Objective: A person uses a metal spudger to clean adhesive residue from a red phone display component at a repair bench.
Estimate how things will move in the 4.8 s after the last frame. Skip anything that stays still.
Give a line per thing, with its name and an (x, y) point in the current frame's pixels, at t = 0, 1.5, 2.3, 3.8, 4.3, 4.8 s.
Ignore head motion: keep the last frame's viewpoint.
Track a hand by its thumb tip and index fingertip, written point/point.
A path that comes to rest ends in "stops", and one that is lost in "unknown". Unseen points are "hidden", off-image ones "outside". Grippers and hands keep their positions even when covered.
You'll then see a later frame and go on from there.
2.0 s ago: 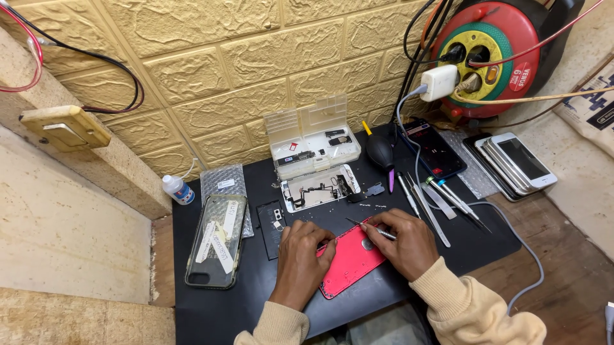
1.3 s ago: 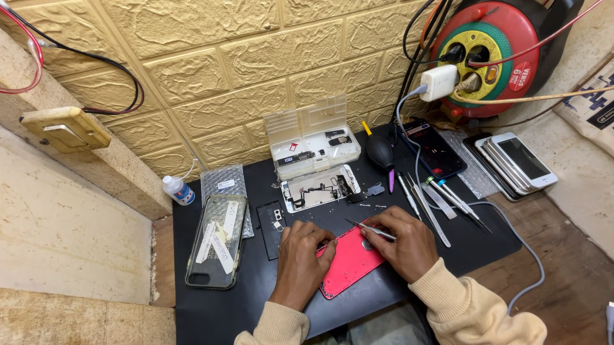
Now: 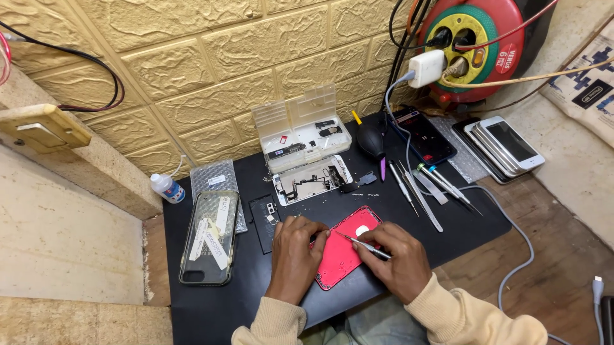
thin metal spudger: (365, 245) (362, 245) (362, 245) (353, 246) stops

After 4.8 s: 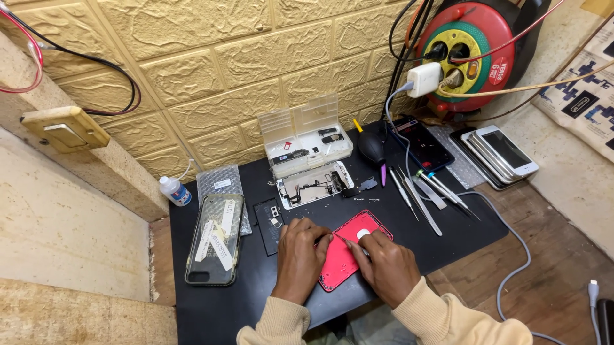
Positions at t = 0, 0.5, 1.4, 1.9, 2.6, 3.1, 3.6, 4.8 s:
thin metal spudger: (353, 245) (354, 244) (405, 210) (403, 207) (360, 244) stops
right hand: (352, 246)/(365, 251) (350, 245)/(365, 252) (404, 215)/(404, 204) (402, 212)/(403, 202) (359, 247)/(357, 239) (358, 246)/(355, 238) (359, 247)/(356, 239) (353, 247)/(359, 242)

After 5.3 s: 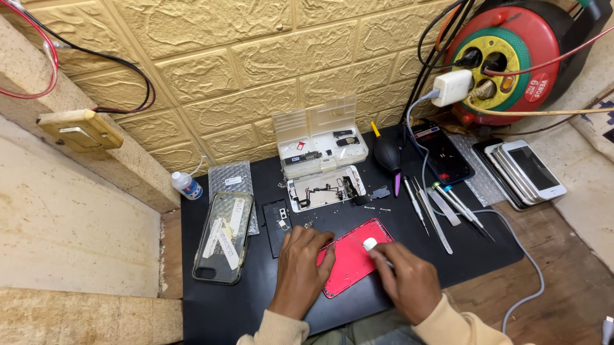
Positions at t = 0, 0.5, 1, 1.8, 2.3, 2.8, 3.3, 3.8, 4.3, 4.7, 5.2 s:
red phone housing: (353, 257) (352, 260) (354, 247) (341, 232) (340, 251) stops
thin metal spudger: (381, 258) (371, 228) (363, 214) (395, 209) (381, 216) (379, 224) (387, 219) (404, 203) (392, 204) stops
left hand: (331, 246)/(333, 237) (351, 288)/(323, 247) (338, 270)/(319, 221) (318, 246)/(317, 225) (316, 233)/(329, 227) (349, 284)/(326, 227) (343, 278)/(318, 237) (341, 279)/(317, 239) (341, 279)/(318, 245) (342, 280)/(317, 245) (343, 281)/(317, 237)
right hand: (373, 257)/(375, 251) (363, 238)/(362, 230) (359, 223)/(365, 223) (390, 217)/(400, 233) (371, 274)/(364, 210) (371, 268)/(362, 219) (375, 259)/(372, 220) (395, 214)/(395, 211) (392, 212)/(395, 209) (392, 211)/(396, 205) (393, 213)/(395, 201)

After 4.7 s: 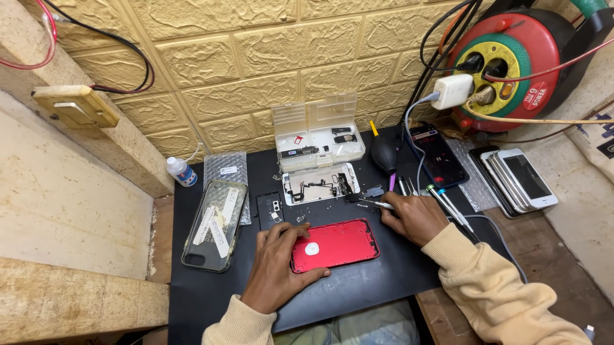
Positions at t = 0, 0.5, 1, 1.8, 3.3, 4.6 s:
thin metal spudger: (382, 204) (385, 205) (392, 202) (392, 202) (384, 204) (338, 225)
left hand: (330, 274)/(308, 239) (331, 276)/(308, 231) (331, 274)/(307, 234) (331, 274)/(303, 237) (329, 278)/(307, 230) (327, 230)/(326, 227)
right hand: (385, 211)/(389, 205) (386, 213)/(389, 202) (390, 209)/(395, 208) (389, 211)/(390, 207) (386, 212)/(388, 204) (341, 230)/(351, 225)

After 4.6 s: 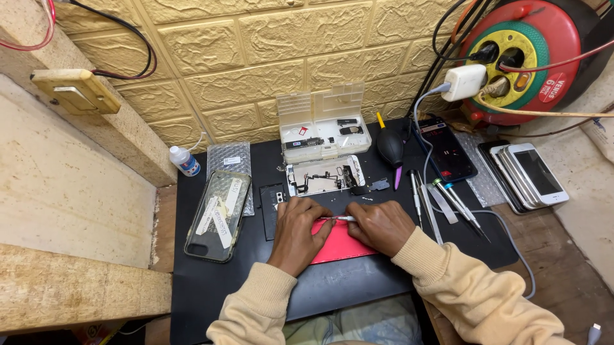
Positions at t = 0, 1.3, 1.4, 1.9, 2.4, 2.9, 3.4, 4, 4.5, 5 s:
thin metal spudger: (343, 218) (351, 214) (350, 215) (341, 216) (338, 216) (332, 216) (330, 218) (365, 210) (379, 201) (366, 209)
left hand: (332, 222)/(331, 219) (336, 218)/(334, 218) (335, 218)/(334, 217) (297, 212)/(310, 203) (308, 216)/(317, 210) (302, 215)/(313, 209) (296, 213)/(308, 207) (318, 216)/(326, 210) (333, 219)/(337, 213) (343, 218)/(347, 212)
right hand: (347, 222)/(357, 217) (351, 222)/(352, 216) (350, 223)/(351, 216) (341, 224)/(343, 218) (340, 224)/(341, 217) (331, 226)/(332, 217) (329, 225)/(330, 219) (364, 220)/(365, 215) (375, 212)/(376, 207) (366, 222)/(368, 217)

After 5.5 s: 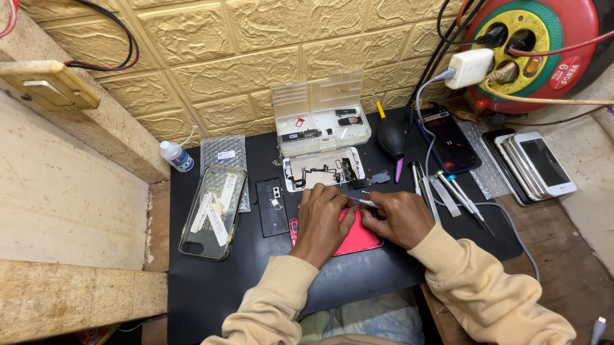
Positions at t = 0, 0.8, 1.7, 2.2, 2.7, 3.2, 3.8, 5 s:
thin metal spudger: (366, 202) (366, 202) (367, 202) (367, 202) (368, 202) (407, 178) (387, 195) (368, 207)
left hand: (353, 210)/(349, 211) (351, 212)/(348, 209) (316, 203)/(324, 198) (320, 204)/(325, 199) (352, 210)/(351, 208) stops
right hand: (365, 214)/(369, 210) (364, 210)/(364, 207) (363, 209)/(365, 207) (363, 210)/(364, 208) (365, 210)/(364, 207) (392, 184)/(389, 181) (378, 210)/(376, 203) (368, 215)/(365, 213)

